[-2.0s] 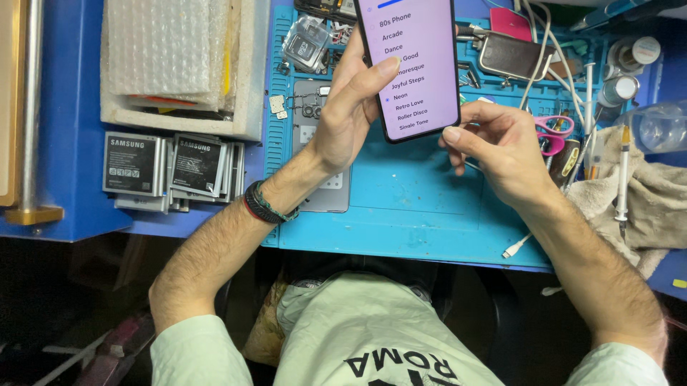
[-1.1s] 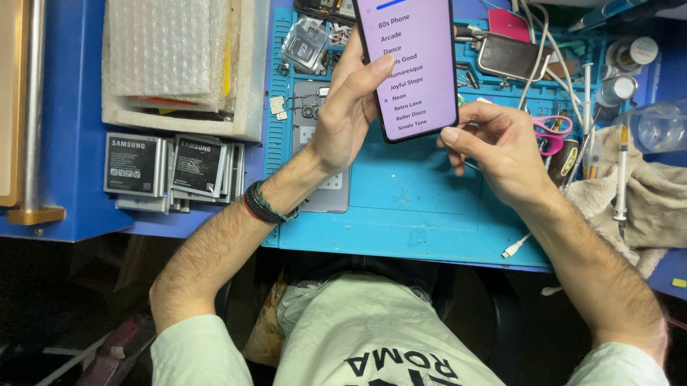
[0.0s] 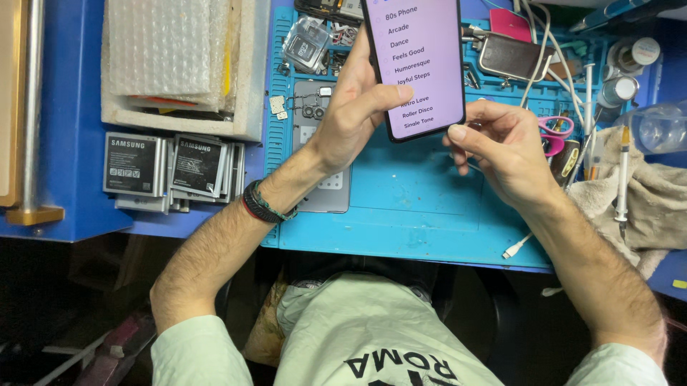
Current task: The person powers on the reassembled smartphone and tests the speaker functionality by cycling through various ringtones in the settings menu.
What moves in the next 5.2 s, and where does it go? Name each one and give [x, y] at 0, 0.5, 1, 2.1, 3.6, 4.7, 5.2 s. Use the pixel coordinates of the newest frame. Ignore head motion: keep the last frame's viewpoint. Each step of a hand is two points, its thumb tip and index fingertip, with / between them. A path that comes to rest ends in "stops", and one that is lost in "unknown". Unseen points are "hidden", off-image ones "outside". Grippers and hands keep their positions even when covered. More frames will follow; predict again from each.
left hand: [410, 94]/[407, 23] [405, 91]/[411, 22] [405, 86]/[420, 31] [404, 83]/[417, 37] [393, 70]/[410, 35] [401, 74]/[410, 32] [412, 74]/[407, 32]
right hand: [452, 138]/[448, 130] [439, 149]/[441, 148] [434, 160]/[447, 162] [438, 159]/[458, 154] [457, 142]/[437, 140] [438, 149]/[444, 161] [437, 150]/[443, 160]

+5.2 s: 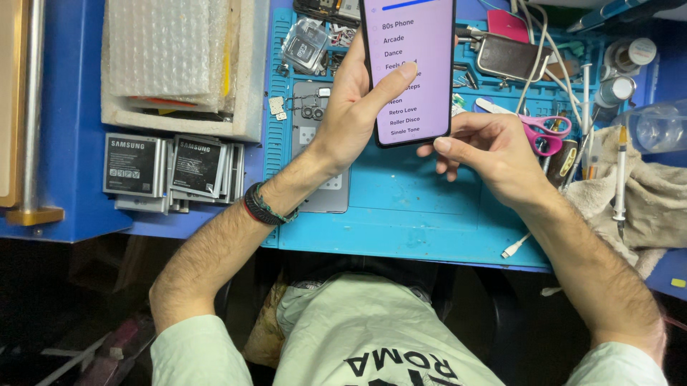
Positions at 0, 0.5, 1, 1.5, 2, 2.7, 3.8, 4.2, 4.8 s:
left hand: [410, 75]/[406, 33] [375, 59]/[409, 38] [410, 77]/[407, 30] [383, 54]/[413, 28] [378, 54]/[410, 34] [392, 66]/[410, 35] [396, 65]/[409, 35] [383, 57]/[412, 38] [378, 56]/[413, 31]

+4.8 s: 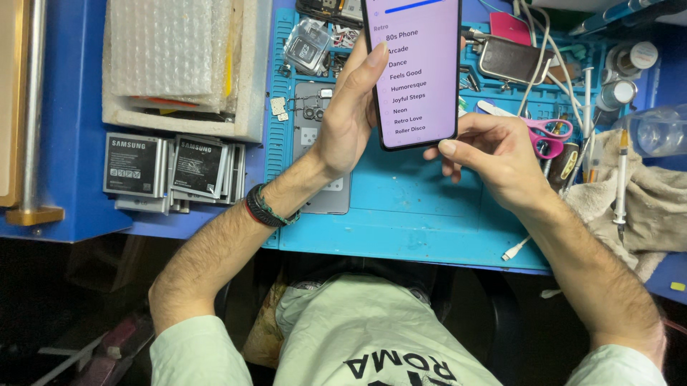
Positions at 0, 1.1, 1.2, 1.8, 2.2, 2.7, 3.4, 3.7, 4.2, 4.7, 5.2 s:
left hand: [381, 58]/[416, 33] [378, 57]/[413, 34] [378, 56]/[414, 35] [374, 54]/[410, 33] [375, 55]/[411, 32] [374, 56]/[410, 35] [381, 59]/[414, 34] [404, 71]/[413, 37] [378, 58]/[410, 33] [368, 55]/[404, 47] [364, 51]/[412, 49]
right hand: [440, 152]/[447, 160] [440, 151]/[443, 156] [441, 152]/[442, 155] [442, 151]/[435, 153] [442, 151]/[436, 152] [442, 150]/[436, 152] [439, 151]/[439, 158] [437, 152]/[437, 158] [438, 150]/[434, 153] [442, 151]/[444, 144] [441, 156]/[457, 147]

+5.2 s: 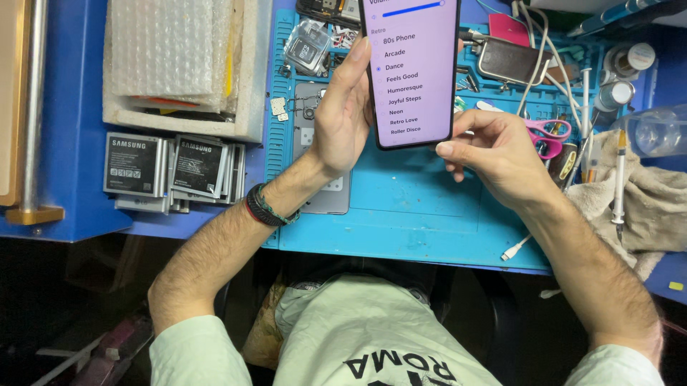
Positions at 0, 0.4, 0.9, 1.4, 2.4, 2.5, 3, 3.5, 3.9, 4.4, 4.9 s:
black smartphone without back cover: [411, 63] [410, 62] [409, 62] [408, 60] [378, 99] [380, 105] stops
left hand: [365, 52]/[412, 50] [359, 49]/[420, 35] [362, 52]/[414, 47] [430, 94]/[396, 30] [451, 167]/[445, 50] [455, 170]/[451, 54] [462, 168]/[465, 49] [459, 168]/[459, 50] stops
right hand: [440, 157]/[457, 148] [445, 153]/[433, 156] [443, 147]/[435, 148] [442, 140]/[442, 143] [473, 156]/[473, 155] [473, 165]/[476, 160] [477, 172]/[479, 151] [477, 170]/[477, 152] [479, 174]/[481, 151] stops

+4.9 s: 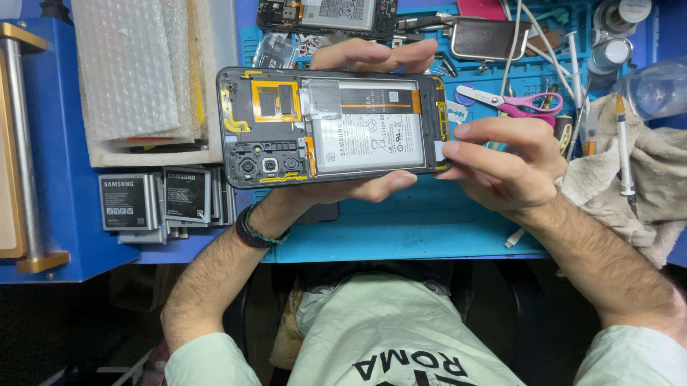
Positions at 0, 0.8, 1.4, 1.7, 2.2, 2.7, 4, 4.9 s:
black smartphone without back cover: [333, 125] [343, 100] [342, 102] [342, 105] [342, 104] [346, 102] [357, 99] [355, 100]
left hand: [408, 185]/[387, 66] [401, 153]/[385, 68] [402, 158]/[389, 67] [400, 161]/[389, 69] [399, 160]/[391, 70] [372, 134]/[398, 77] [402, 153]/[408, 82] [402, 154]/[405, 82]
right hand: [450, 175]/[454, 153] [449, 164]/[451, 138] [443, 162]/[457, 148] [445, 173]/[450, 144] [447, 170]/[450, 148] [445, 147]/[449, 132] [443, 184]/[451, 151] [446, 182]/[453, 149]

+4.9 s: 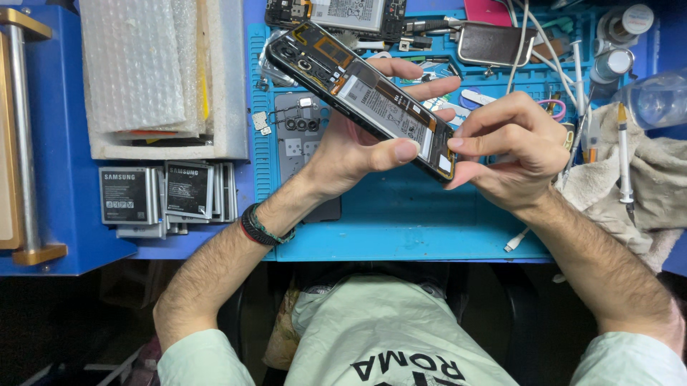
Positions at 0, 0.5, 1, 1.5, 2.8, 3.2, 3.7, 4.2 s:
left hand: [412, 155]/[416, 83] [412, 157]/[417, 83] [412, 156]/[417, 82] [414, 149]/[416, 85] [417, 135]/[412, 99] stops
right hand: [452, 184]/[459, 152] [451, 184]/[460, 152] [452, 184]/[460, 152] [449, 181]/[449, 138] [449, 175]/[438, 140] stops

